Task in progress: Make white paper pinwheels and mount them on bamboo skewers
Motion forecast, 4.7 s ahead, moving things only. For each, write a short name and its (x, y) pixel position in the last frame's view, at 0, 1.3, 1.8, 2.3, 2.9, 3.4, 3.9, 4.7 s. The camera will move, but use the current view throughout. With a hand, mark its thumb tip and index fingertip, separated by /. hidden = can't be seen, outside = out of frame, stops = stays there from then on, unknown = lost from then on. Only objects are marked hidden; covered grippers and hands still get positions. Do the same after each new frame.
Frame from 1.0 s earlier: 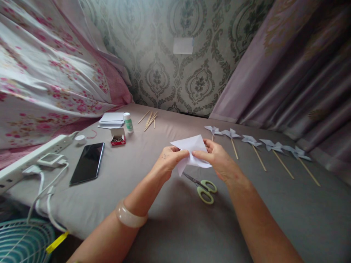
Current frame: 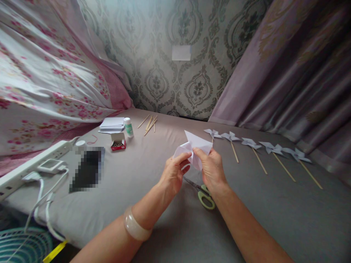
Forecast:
white paper pinwheel: (192, 150) (179, 149) (181, 149) (185, 151) stops
left hand: (193, 154)/(189, 153) (177, 149)/(176, 146) (179, 149)/(177, 147) (185, 151)/(182, 149) (188, 152)/(186, 151) (190, 153)/(187, 151) (189, 154)/(188, 153) (186, 154)/(185, 152)
right hand: (193, 147)/(196, 145) (192, 159)/(183, 160) (187, 160)/(185, 161) (191, 152)/(189, 153) (192, 154)/(192, 153) (192, 155)/(191, 156) (192, 155)/(190, 158) (201, 144)/(199, 145)

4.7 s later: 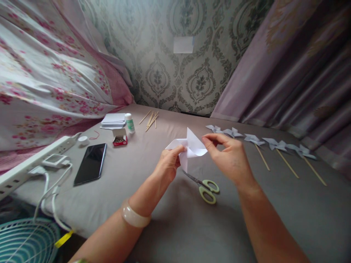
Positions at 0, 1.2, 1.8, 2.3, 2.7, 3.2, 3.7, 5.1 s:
white paper pinwheel: (188, 148) (192, 153) (208, 138) (189, 149) (188, 150) (187, 151) (184, 146) (188, 150)
left hand: (187, 150)/(186, 148) (193, 150)/(193, 152) (185, 143)/(185, 146) (191, 151)/(188, 150) (189, 152)/(187, 151) (187, 153)/(186, 153) (182, 147)/(182, 146) (188, 152)/(188, 152)
right hand: (203, 139)/(201, 140) (193, 154)/(191, 150) (208, 140)/(212, 140) (189, 150)/(191, 145) (188, 151)/(190, 146) (186, 152)/(190, 146) (204, 150)/(204, 144) (195, 149)/(194, 151)

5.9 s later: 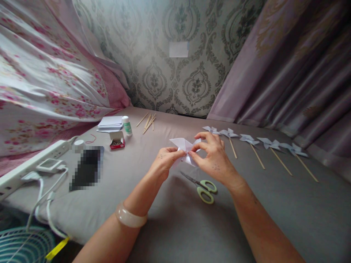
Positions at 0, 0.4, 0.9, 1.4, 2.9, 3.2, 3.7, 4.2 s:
white paper pinwheel: (186, 151) (187, 151) (187, 151) (187, 151) (186, 150) (185, 150) (184, 149) (165, 135)
left hand: (188, 153)/(187, 154) (189, 153)/(188, 154) (189, 154)/(188, 155) (191, 154)/(190, 156) (186, 152)/(186, 153) (186, 152)/(186, 153) (184, 151)/(183, 153) (166, 137)/(163, 139)
right hand: (191, 152)/(192, 153) (191, 151)/(192, 153) (191, 152)/(193, 154) (192, 153)/(193, 155) (186, 150)/(186, 151) (185, 150)/(185, 152) (186, 145)/(185, 152) (186, 170)/(190, 171)

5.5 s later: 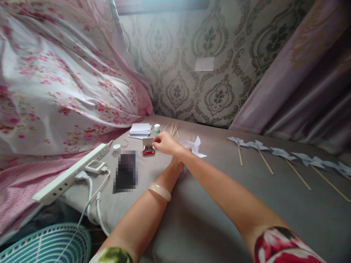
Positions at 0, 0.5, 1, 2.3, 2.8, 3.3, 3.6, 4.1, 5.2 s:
small metal thumbtack: hidden hidden hidden hidden hidden (180, 138) (214, 159) (220, 171) (219, 170)
right hand: (154, 145)/(153, 147) (149, 148)/(147, 147) (147, 147)/(145, 145) (148, 148)/(145, 147) (148, 150)/(146, 146) (180, 142)/(179, 139) (213, 162)/(212, 160) (227, 168)/(222, 166) (220, 169)/(218, 171)

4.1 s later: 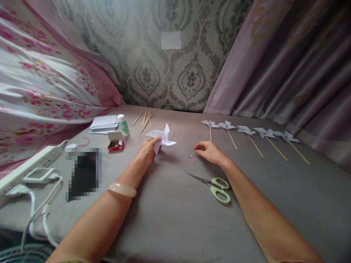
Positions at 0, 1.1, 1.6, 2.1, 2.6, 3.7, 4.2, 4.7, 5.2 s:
white paper pinwheel: (162, 138) (163, 138) (177, 131) (182, 136) (185, 138) stops
small metal thumbtack: (191, 156) (190, 155) (195, 150) (187, 141) (185, 141) hidden hidden hidden hidden
left hand: (163, 138)/(160, 139) (164, 139)/(161, 141) (177, 134)/(174, 134) (183, 140)/(183, 141) (188, 141)/(188, 142) (189, 142)/(185, 147) (189, 143)/(189, 146) (189, 145)/(190, 147) (188, 146)/(190, 145)
right hand: (196, 152)/(192, 151) (191, 154)/(189, 156) (196, 150)/(193, 152) (188, 141)/(187, 142) (189, 143)/(186, 142) (191, 142)/(189, 143) stops

